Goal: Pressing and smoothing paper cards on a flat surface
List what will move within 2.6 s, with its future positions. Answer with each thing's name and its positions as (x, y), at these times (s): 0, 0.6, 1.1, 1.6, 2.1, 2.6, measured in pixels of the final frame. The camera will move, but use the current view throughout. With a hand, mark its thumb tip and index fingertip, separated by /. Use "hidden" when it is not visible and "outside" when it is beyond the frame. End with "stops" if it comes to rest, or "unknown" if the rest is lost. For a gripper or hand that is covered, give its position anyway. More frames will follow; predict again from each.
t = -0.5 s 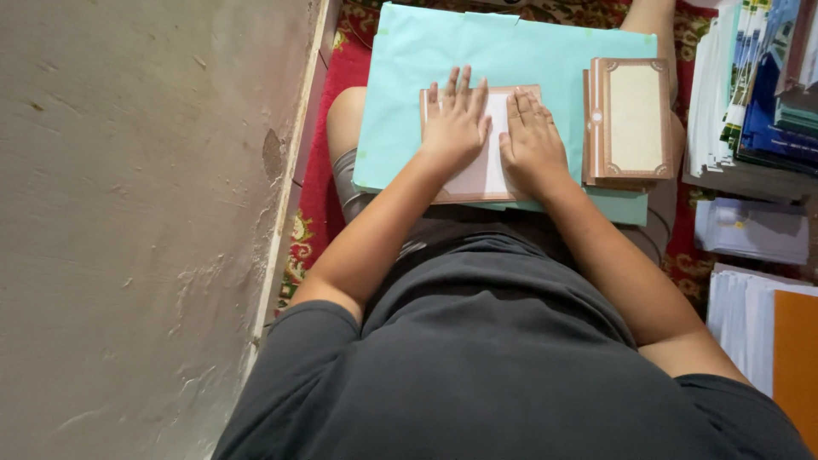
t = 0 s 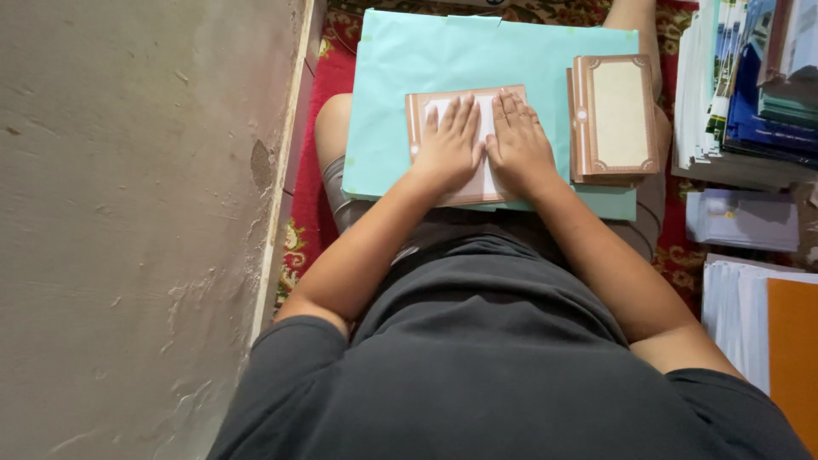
left hand: (485, 145)/(478, 108) (465, 161)/(460, 121) stops
right hand: (489, 138)/(494, 101) (487, 142)/(497, 105) (469, 133)/(465, 99) (472, 141)/(466, 104) (471, 153)/(471, 116) (471, 156)/(469, 119)

